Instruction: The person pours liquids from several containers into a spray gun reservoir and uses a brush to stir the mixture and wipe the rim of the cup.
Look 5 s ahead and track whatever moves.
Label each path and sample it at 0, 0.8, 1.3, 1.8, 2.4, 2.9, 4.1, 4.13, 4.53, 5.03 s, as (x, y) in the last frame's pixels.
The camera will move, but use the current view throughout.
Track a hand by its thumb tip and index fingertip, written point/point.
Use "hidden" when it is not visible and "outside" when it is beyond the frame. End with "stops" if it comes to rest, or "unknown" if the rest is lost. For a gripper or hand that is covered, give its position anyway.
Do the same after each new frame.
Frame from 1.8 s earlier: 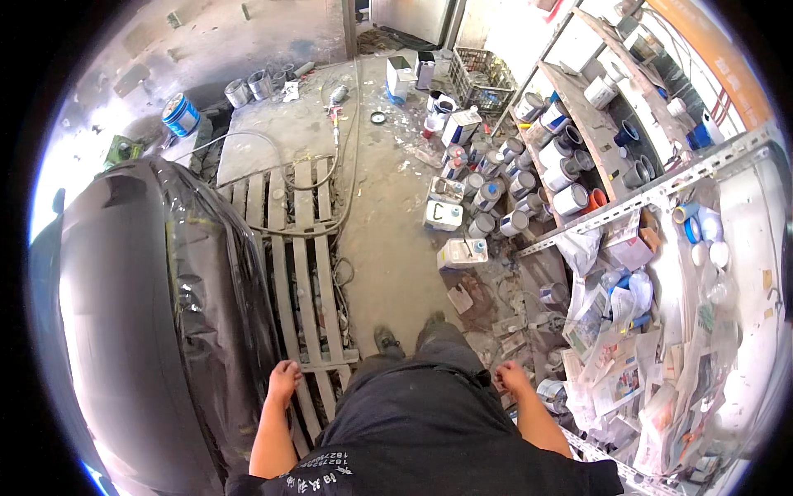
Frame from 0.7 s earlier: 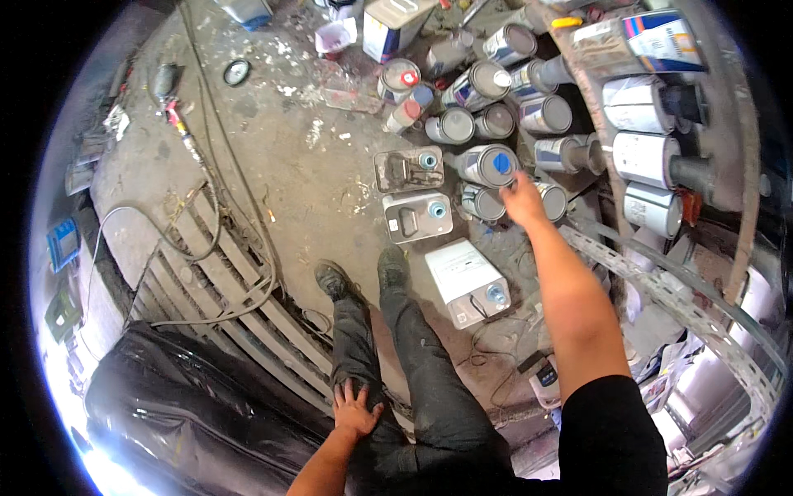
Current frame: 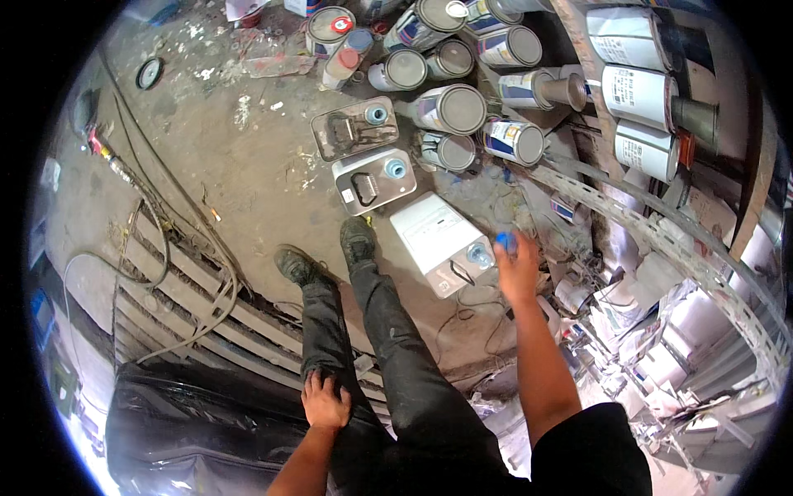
small blue screw cap: (504, 241) (489, 262) (489, 261) (482, 261) (479, 258) (482, 261) (486, 260) (486, 259) (476, 253) (482, 257)
left hand: (343, 390)/(332, 377) (339, 390)/(328, 375) (338, 389)/(328, 375) (331, 388)/(322, 375) (335, 387)/(321, 375) (343, 385)/(330, 372) (335, 386)/(324, 373) (334, 386)/(324, 374) (319, 382)/(307, 367) (309, 376)/(297, 361)
right hand: (497, 247)/(514, 230) (483, 269)/(495, 253) (486, 263)/(498, 277) (485, 257)/(472, 269) (484, 273)/(488, 267) (487, 255)/(480, 270) (494, 250)/(480, 270) (495, 251)/(479, 269) (479, 238)/(492, 237) (345, 36)/(347, 20)

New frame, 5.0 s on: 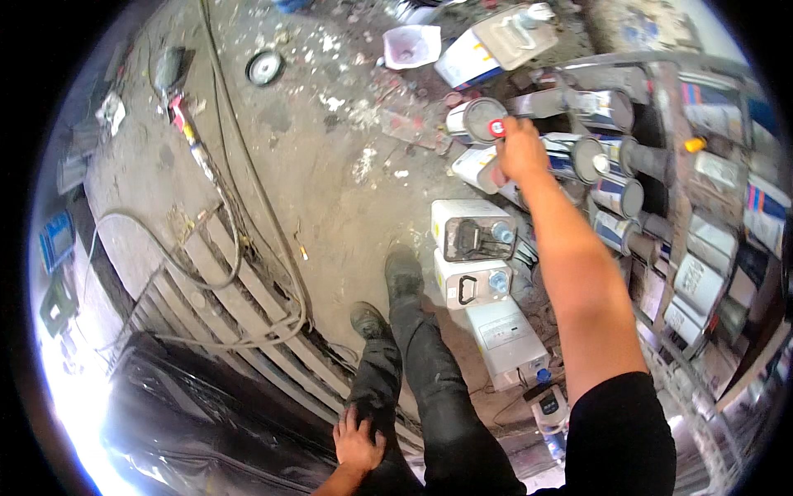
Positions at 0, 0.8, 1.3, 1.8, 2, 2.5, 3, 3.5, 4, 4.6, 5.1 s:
red screw cap with white top: (497, 128) (518, 299) (507, 290) (508, 286) (506, 287) (502, 288) (505, 289) (502, 288) (504, 292) hidden hidden
left hand: (379, 434)/(368, 419) (375, 430)/(366, 415) (371, 433)/(364, 419) (372, 434)/(364, 420) (371, 433)/(365, 419) (376, 433)/(367, 419) (380, 430)/(372, 417) (382, 422)/(369, 410) (318, 379)/(307, 367) (173, 239)/(184, 251) (189, 127)/(185, 129)
right hand: (501, 145)/(507, 126) (513, 304)/(527, 291) (500, 296)/(513, 287) (503, 284)/(509, 295) (510, 278)/(509, 291) (501, 287)/(515, 286) (506, 280)/(503, 290) (505, 274)/(501, 288) (452, 340)/(458, 348) (339, 138)/(345, 141) (297, 69)/(307, 68)

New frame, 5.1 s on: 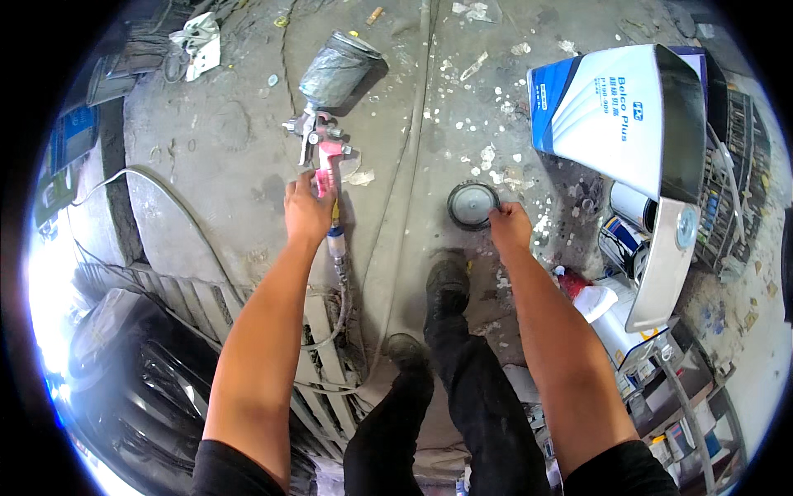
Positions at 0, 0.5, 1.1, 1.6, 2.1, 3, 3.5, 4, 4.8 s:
spray gun with metal cup: (328, 99) (288, 124) (54, 328) (59, 322) (111, 383) (163, 410) (78, 280) (72, 212) (89, 169)
round black-rimmed cup lid: (472, 206) (477, 255) (141, 232) hidden hidden hidden hidden hidden (54, 182)
left hand: (330, 190)/(318, 181) (313, 216)/(311, 213) (86, 293)/(94, 304) (62, 295)/(70, 295) (107, 358)/(113, 359) (114, 368)/(119, 366) (66, 284)/(71, 285) (66, 216)/(73, 229) (84, 175)/(91, 183)
right hand: (490, 209)/(497, 212) (491, 273)/(507, 266) (258, 214)/(282, 169) unknown

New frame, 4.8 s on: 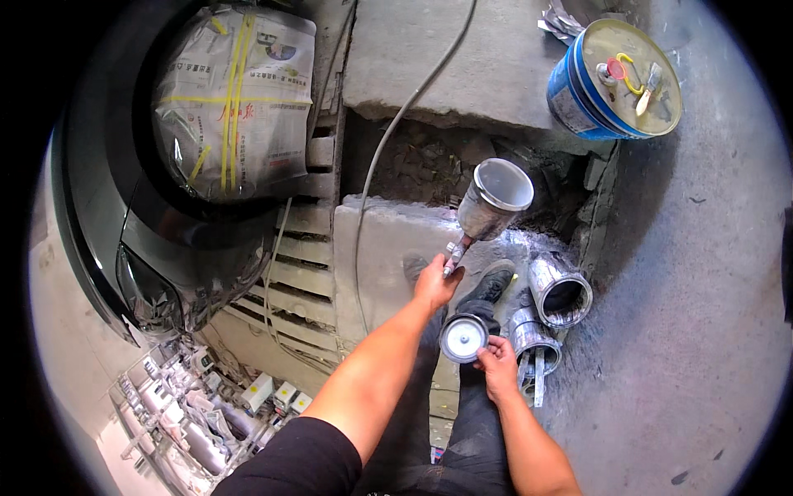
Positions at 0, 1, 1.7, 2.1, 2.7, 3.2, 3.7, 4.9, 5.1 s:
spray gun with metal cup: (484, 216) (422, 281) (340, 300) (356, 293) (342, 249) (380, 206) (384, 205) (432, 210) (433, 211)
round black-rimmed cup lid: (463, 339) (430, 331) (360, 341) (373, 339) (388, 269) (424, 230) (425, 229) hidden hidden
wooden-handled paintbrush: (648, 89) (648, 89) (648, 89) (648, 89) (648, 89) (655, 88) (672, 111) (594, 54) (611, 47)
left hand: (464, 271)/(450, 264) (398, 335)/(397, 332) (339, 355)/(346, 349) (348, 349)/(351, 342) (365, 289)/(366, 290) (405, 245)/(402, 250) (407, 245)/(405, 250) (429, 246)/(421, 249) (429, 244)/(421, 247)
right hand: (479, 349)/(486, 338) (449, 339)/(455, 325) (383, 341)/(385, 323) (391, 338)/(397, 326) (622, 146)/(625, 144) (643, 107)/(657, 113) (678, 130)/(679, 133) (619, 74)/(622, 69) (616, 67)/(630, 83)

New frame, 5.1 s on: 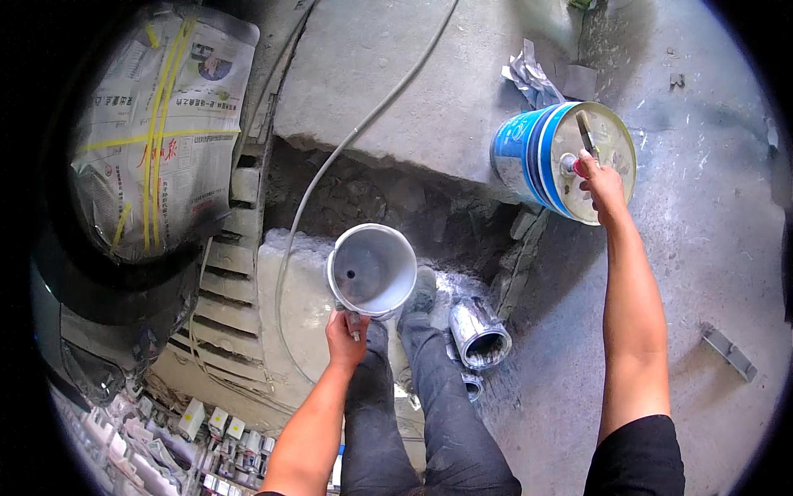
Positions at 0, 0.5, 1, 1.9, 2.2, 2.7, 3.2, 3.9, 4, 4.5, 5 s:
spray gun with metal cup: (368, 280) (367, 232) (353, 241) (348, 247) (359, 239) (382, 249) (381, 248) (369, 265) (371, 264) (380, 253) (410, 252)
round black-rimmed cup lid: hidden (355, 282) (355, 301) (353, 304) (350, 296) (374, 288) (367, 285) (356, 299) (358, 298) (361, 292) (391, 291)
wooden-handled paintbrush: (587, 139) (591, 139) (630, 198) (632, 181) (620, 158) (591, 140) (471, 178) (377, 241) (378, 241) (413, 224) (571, 166)
blue metal drum with yellow handle: (564, 161) (564, 161) (564, 161) (564, 161) (564, 161) (565, 160) (505, 189) (470, 199) (472, 198) (481, 198) (561, 181)
red plastic spout cap: (580, 167) (588, 176) (606, 224) (608, 217) (603, 200) hidden hidden hidden hidden hidden hidden
left hand: (364, 315)/(357, 317) (349, 297)/(343, 297) (343, 290)/(331, 297) (341, 295)/(328, 302) (342, 298)/(333, 301) (355, 297)/(351, 299) (346, 293)/(345, 292) (343, 307)/(338, 305) (344, 306)/(339, 304) (341, 301)/(339, 300) (366, 296)/(367, 290)
right hand: (583, 158)/(590, 170) (591, 169)/(590, 158) (616, 213)/(605, 210) (611, 196)/(607, 197) (603, 178)/(599, 173) (593, 161)/(593, 173) (485, 209)/(487, 214) (402, 256)/(408, 254) (402, 257)/(408, 253) (437, 247)/(439, 249) (582, 199)/(579, 200)

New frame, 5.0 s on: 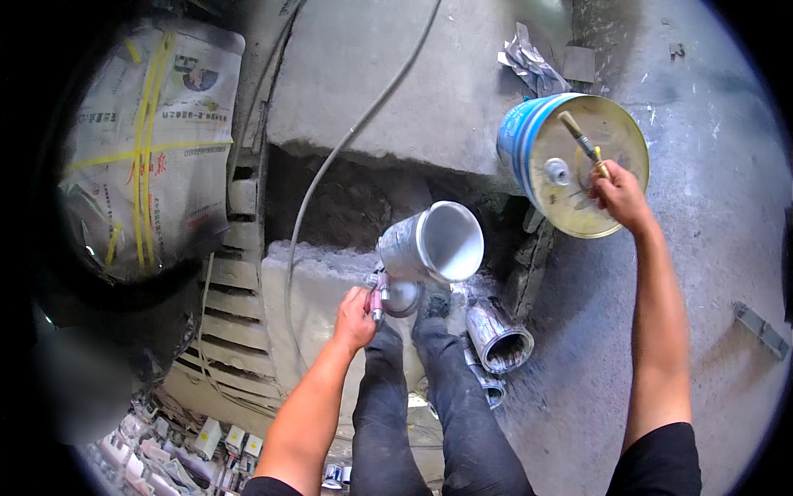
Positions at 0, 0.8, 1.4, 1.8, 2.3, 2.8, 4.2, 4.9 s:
spray gun with metal cup: (418, 253) (399, 273) (387, 293) (383, 313) (394, 338) (409, 333) (427, 339) (440, 343)
round black-rimmed cup lid: (400, 296) (399, 320) (379, 335) (358, 344) (359, 367) (375, 358) (392, 365) (401, 374)
wooden-handled paintbrush: (584, 143) (609, 126) (602, 236) (441, 363) (457, 445) (506, 406) (516, 406) (522, 422)
blue metal drum with yellow handle: (572, 162) (574, 141) stops
left hand: (374, 304)/(374, 298) (376, 317)/(373, 304) (358, 333)/(353, 325) (340, 348)/(337, 346) (335, 362)/(337, 357) (350, 361)/(353, 352) (366, 369)/(368, 363) (377, 371)/(374, 367)
right hand: (598, 179)/(595, 181) (611, 153)/(613, 147) (623, 280)/(624, 275) (477, 387)/(463, 373) (496, 466)/(483, 452) (524, 438)/(529, 431) (540, 416)/(531, 413) (547, 431)/(546, 423)

